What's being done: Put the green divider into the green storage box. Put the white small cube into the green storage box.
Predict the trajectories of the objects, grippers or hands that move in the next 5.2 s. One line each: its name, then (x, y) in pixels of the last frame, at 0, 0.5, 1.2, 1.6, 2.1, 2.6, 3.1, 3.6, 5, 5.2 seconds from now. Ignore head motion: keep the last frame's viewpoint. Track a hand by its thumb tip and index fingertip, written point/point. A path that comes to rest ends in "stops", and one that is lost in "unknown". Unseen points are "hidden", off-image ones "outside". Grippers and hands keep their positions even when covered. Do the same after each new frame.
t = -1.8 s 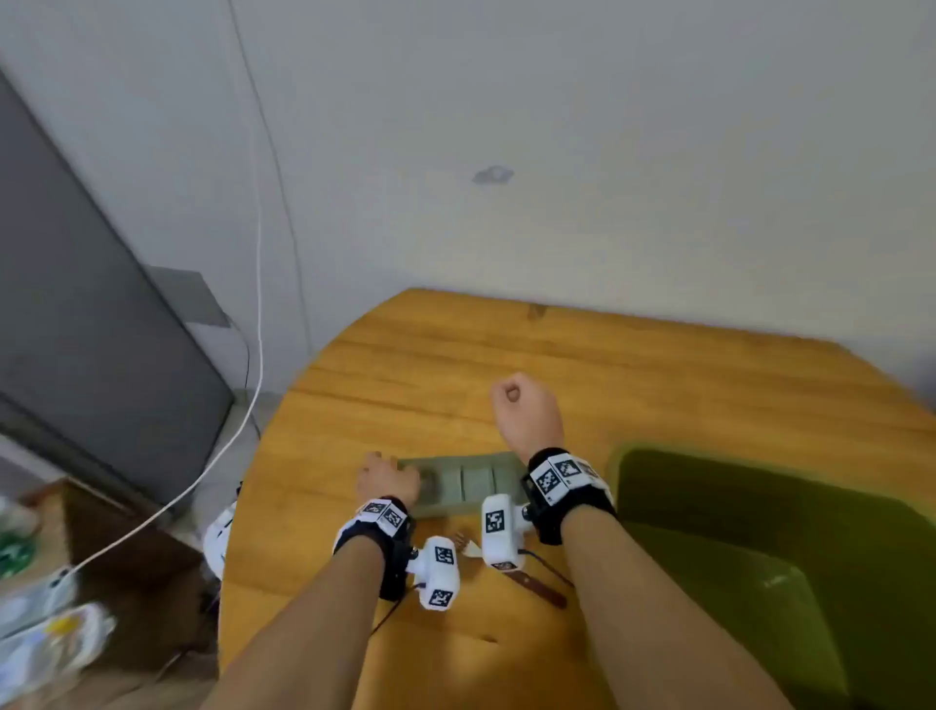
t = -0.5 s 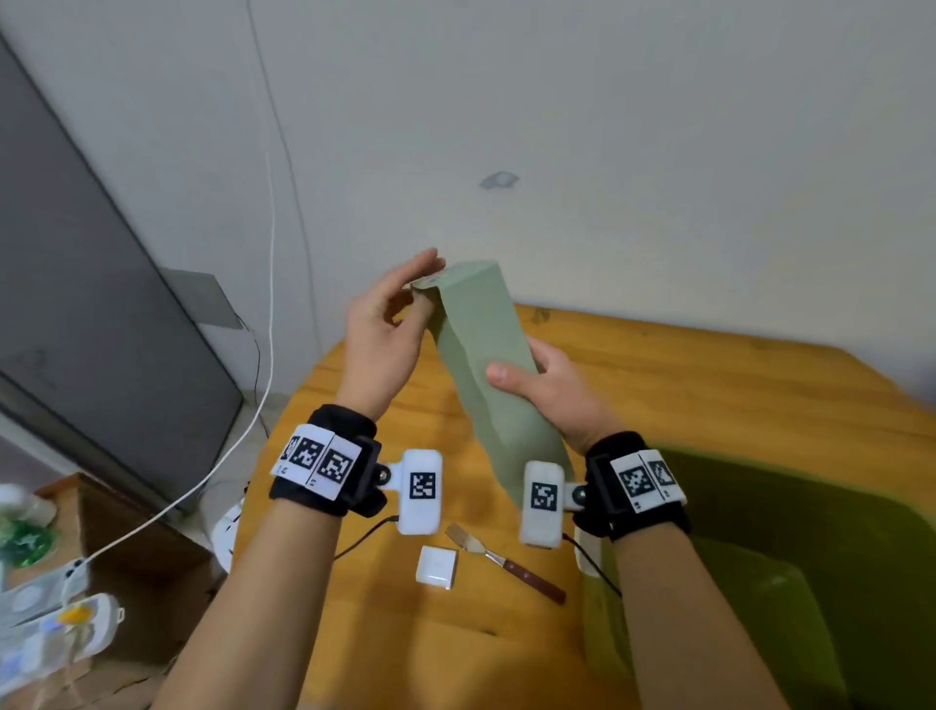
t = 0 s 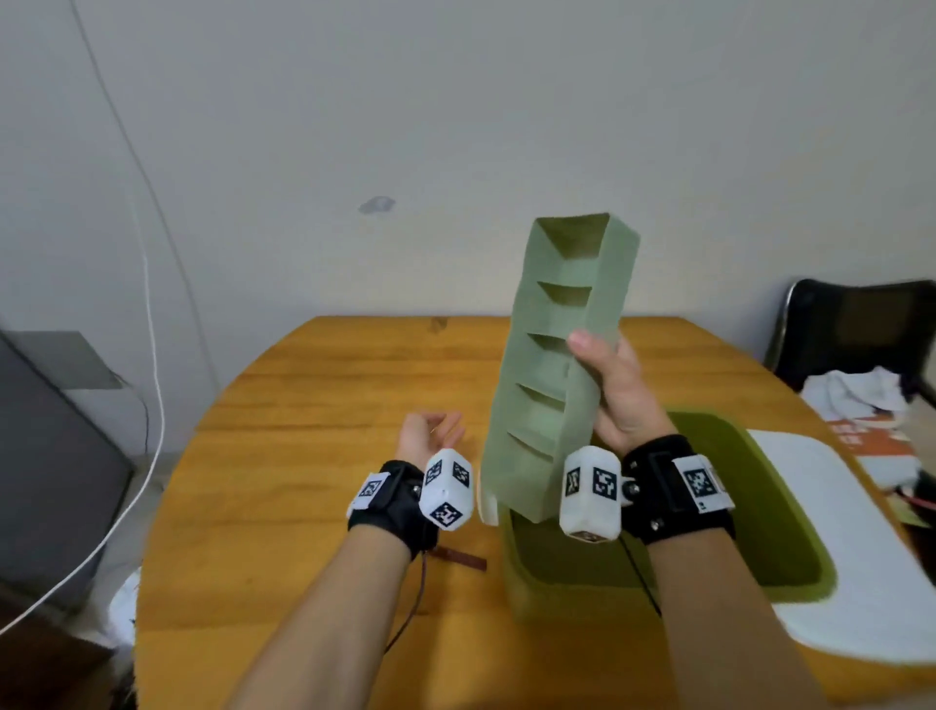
green divider tray: (559, 366) (654, 385) (593, 512) (568, 517) (585, 501) stops
small white cube: (362, 564) (362, 564) (362, 564) (362, 564) (362, 564) (362, 564) hidden hidden (557, 538) (536, 549)
left hand: (442, 420)/(452, 414) (520, 418)/(526, 421) (521, 424)/(509, 414) (510, 425)/(505, 413) (511, 425)/(505, 412) (509, 427)/(505, 413) (410, 445)/(411, 445) (381, 551)/(348, 535) (519, 403)/(526, 404) (518, 402)/(526, 405)
right hand: (556, 337)/(552, 317) (727, 344)/(676, 340) (606, 483)/(572, 470) (585, 482)/(568, 476) (586, 538)/(598, 518) (586, 511)/(595, 517) (568, 427)/(566, 436) (511, 400)/(505, 406) (563, 554)/(562, 520) (560, 560)/(546, 531)

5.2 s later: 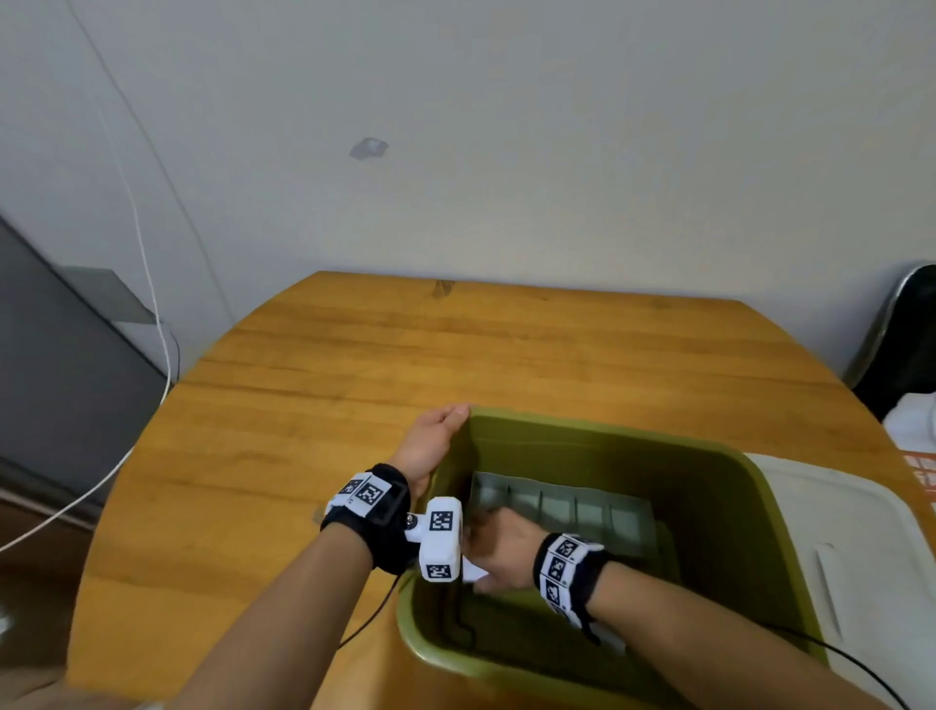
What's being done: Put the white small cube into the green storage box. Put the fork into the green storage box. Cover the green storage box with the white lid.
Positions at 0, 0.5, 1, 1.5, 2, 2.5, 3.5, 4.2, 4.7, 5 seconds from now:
fork with wooden handle: (376, 548) (376, 548) (376, 548) (369, 555) (368, 422) (485, 356) (571, 568) (569, 570) (591, 575) (591, 575)
left hand: (464, 408)/(479, 410) (464, 409)/(477, 413) (328, 463)/(334, 469) (354, 537)/(352, 549) (339, 404)/(341, 410) (471, 336)/(463, 357) (455, 402)/(456, 429) (454, 403)/(462, 425) (614, 388)/(589, 384) (698, 433)/(678, 454)
right hand: (493, 593)/(487, 554) (481, 572)/(481, 556) (498, 494)/(511, 509) (500, 465)/(515, 490) (475, 418)/(481, 440) (499, 385)/(496, 365) (578, 565)/(576, 575) (558, 547)/(579, 555) (757, 424)/(745, 440) (846, 443)/(830, 453)

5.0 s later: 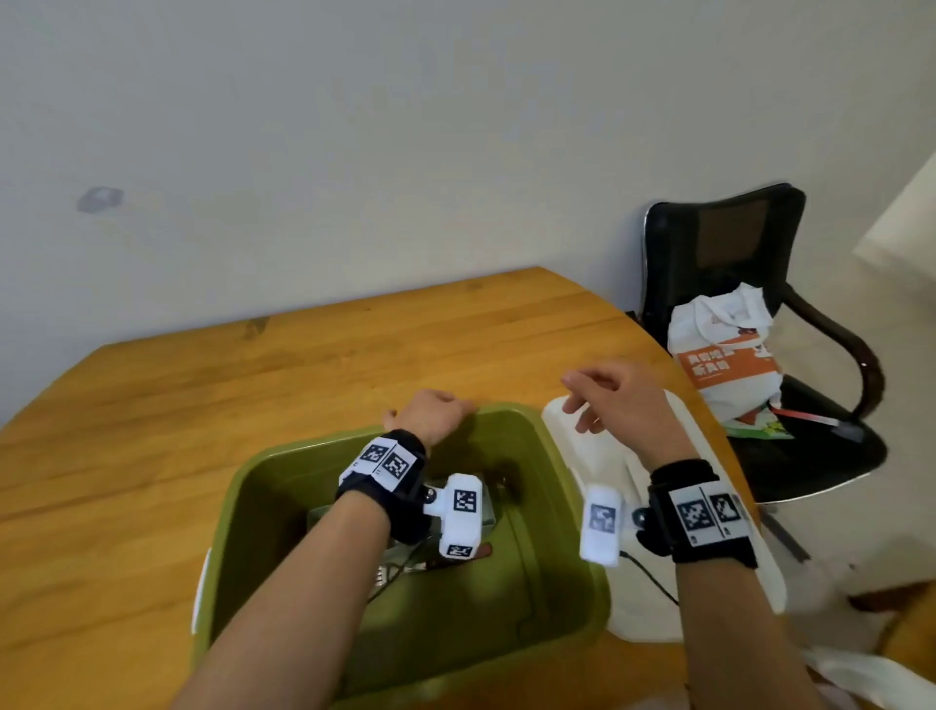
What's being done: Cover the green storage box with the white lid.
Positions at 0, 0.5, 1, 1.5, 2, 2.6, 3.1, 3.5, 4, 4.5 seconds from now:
white box lid: (654, 505) (654, 505) (661, 497) (634, 377) (413, 512) (385, 570) (390, 568) (392, 562) (387, 565) (380, 569)
left hand: (478, 401)/(472, 424) (471, 403)/(473, 421) (471, 403)/(474, 419) (452, 395)/(466, 394) (120, 408)/(170, 404) (228, 522)/(247, 533) (247, 538)/(235, 568) (244, 537)/(230, 575) (244, 538)/(237, 573) (244, 536)/(239, 571)
right hand: (567, 374)/(564, 385) (629, 460)/(642, 456) (633, 463)/(650, 466) (618, 345)/(632, 328) (411, 476)/(405, 443) (387, 544)/(370, 521) (393, 549)/(376, 513) (392, 514)/(402, 480) (537, 482)/(576, 469) (545, 485)/(564, 491)

